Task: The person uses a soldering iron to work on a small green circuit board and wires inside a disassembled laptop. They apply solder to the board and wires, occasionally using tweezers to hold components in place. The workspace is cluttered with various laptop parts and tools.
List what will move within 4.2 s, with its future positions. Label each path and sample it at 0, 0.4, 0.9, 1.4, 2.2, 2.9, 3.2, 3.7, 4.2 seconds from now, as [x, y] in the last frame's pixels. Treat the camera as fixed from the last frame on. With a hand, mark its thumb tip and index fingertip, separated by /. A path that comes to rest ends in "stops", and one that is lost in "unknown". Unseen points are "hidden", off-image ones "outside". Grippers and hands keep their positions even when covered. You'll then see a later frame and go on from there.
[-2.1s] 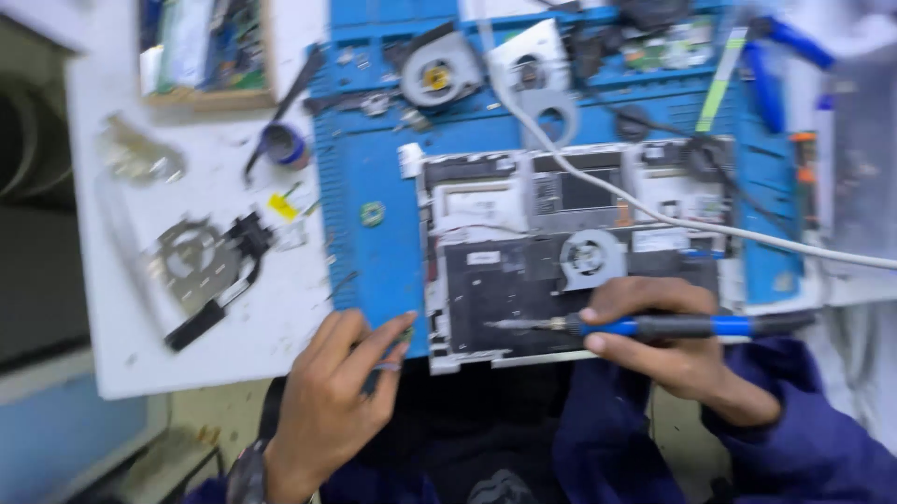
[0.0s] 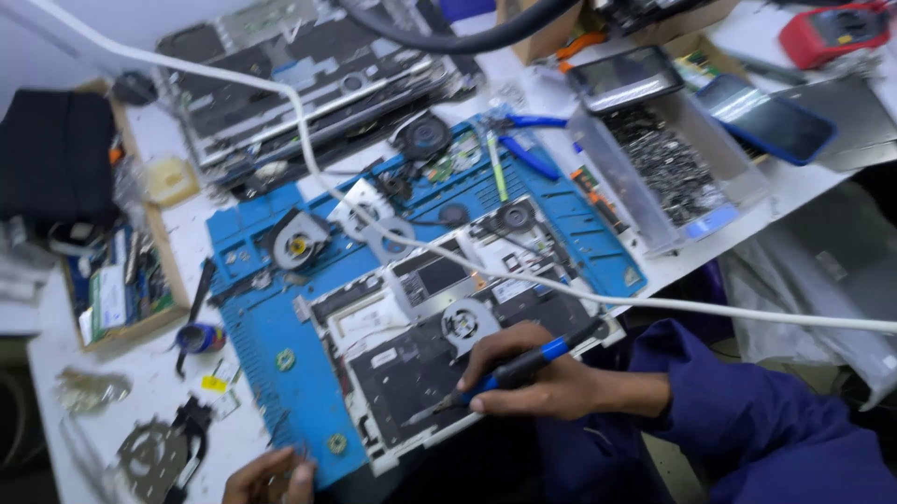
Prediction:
blue and black soldering iron: [505, 375] [484, 383] [485, 381] [488, 382] [485, 381] [490, 381] [498, 379] [535, 371] [517, 376]
thin multicolored wire bundle: hidden hidden [286, 453] [283, 458] [277, 477] [273, 467] stops
right hand: [466, 408]/[458, 393] [459, 410]/[450, 390] [477, 399]/[461, 379] [483, 403]/[465, 382] [482, 397]/[465, 378] [489, 396]/[469, 375] [498, 396]/[475, 375] [538, 387]/[508, 367] [519, 392]/[492, 369]

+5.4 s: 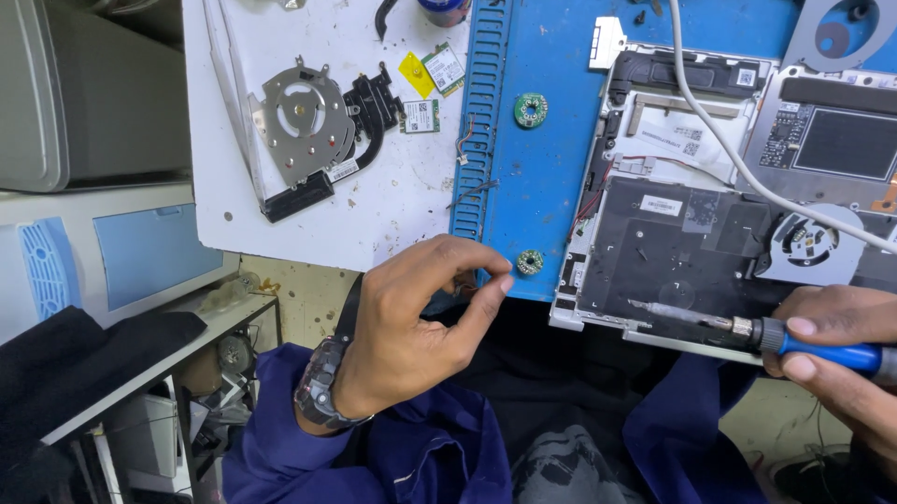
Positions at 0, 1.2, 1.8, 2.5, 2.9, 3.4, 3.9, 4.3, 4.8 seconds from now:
blue and black soldering iron: [813, 350] [822, 353] [696, 350] [650, 328] [652, 327] [661, 324] [662, 325] [659, 327] [656, 332]
thin multicolored wire bundle: hidden [476, 293] [509, 333] [528, 349] [518, 342] [513, 345] [517, 342] [521, 340] [525, 338]
left hand: [505, 279]/[505, 275] [475, 303]/[481, 266] [499, 344]/[501, 337] [522, 363]/[524, 339] [521, 356]/[514, 333] [508, 348]/[517, 332] [509, 348]/[518, 330] [514, 345]/[522, 327] [520, 340]/[527, 326]
right hand: [797, 370]/[781, 318] [793, 349]/[791, 366] [635, 345]/[615, 336] [573, 337]/[585, 319] [577, 335]/[584, 311] [583, 326]/[594, 298] [580, 327]/[595, 297] [579, 335]/[592, 298] [577, 342]/[590, 309]

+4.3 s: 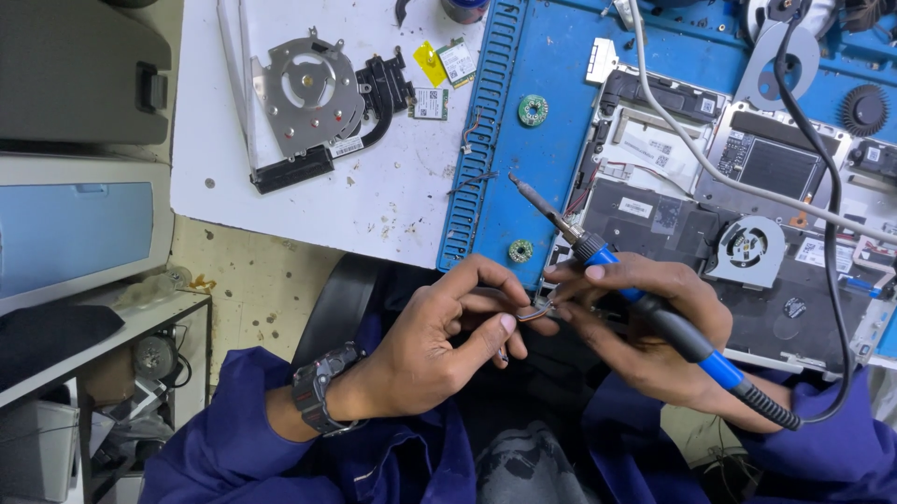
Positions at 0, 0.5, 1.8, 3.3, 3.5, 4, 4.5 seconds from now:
blue and black soldering iron: [649, 302] [646, 307] [651, 307] [649, 300] [648, 301] [652, 311] [699, 300]
thin multicolored wire bundle: [521, 316] [524, 316] [513, 300] [528, 344] [532, 348] [556, 351] [508, 289]
left hand: [514, 322]/[521, 305] [518, 319]/[524, 305] [507, 308]/[505, 310] [493, 308]/[509, 296] [527, 375]/[544, 356] [557, 371]/[561, 362] [510, 304]/[507, 300]
right hand: [572, 314]/[593, 275] [570, 320]/[593, 284] [580, 326]/[603, 285] [570, 324]/[596, 279] [573, 331]/[594, 279] [577, 348]/[592, 293] [629, 328]/[640, 283]

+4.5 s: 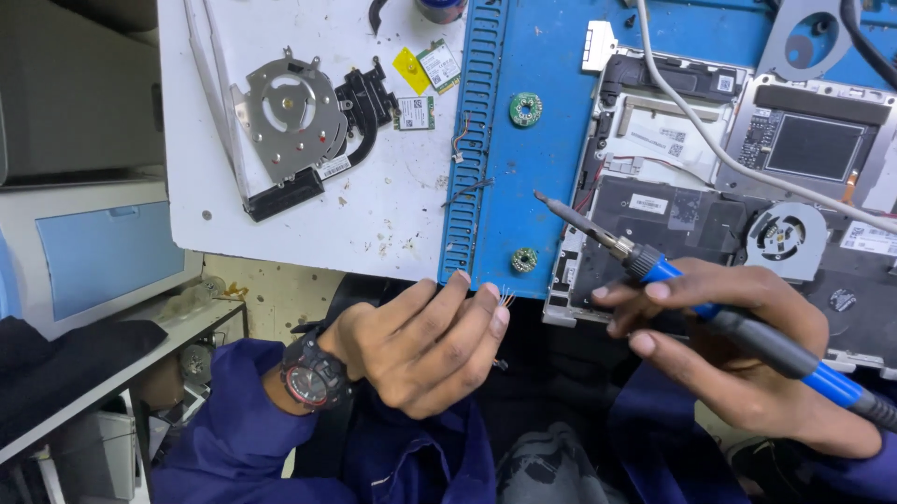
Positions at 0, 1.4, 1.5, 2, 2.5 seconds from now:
blue and black soldering iron: [718, 311] [678, 325] stops
thin multicolored wire bundle: [503, 308] [506, 254] stops
left hand: [506, 324]/[503, 319] [505, 272]/[504, 269] [507, 269]/[503, 269] [501, 268]/[499, 271] [499, 276]/[494, 279]
right hand: [641, 341]/[650, 294] [656, 333]/[624, 305] [651, 331]/[616, 307] stops

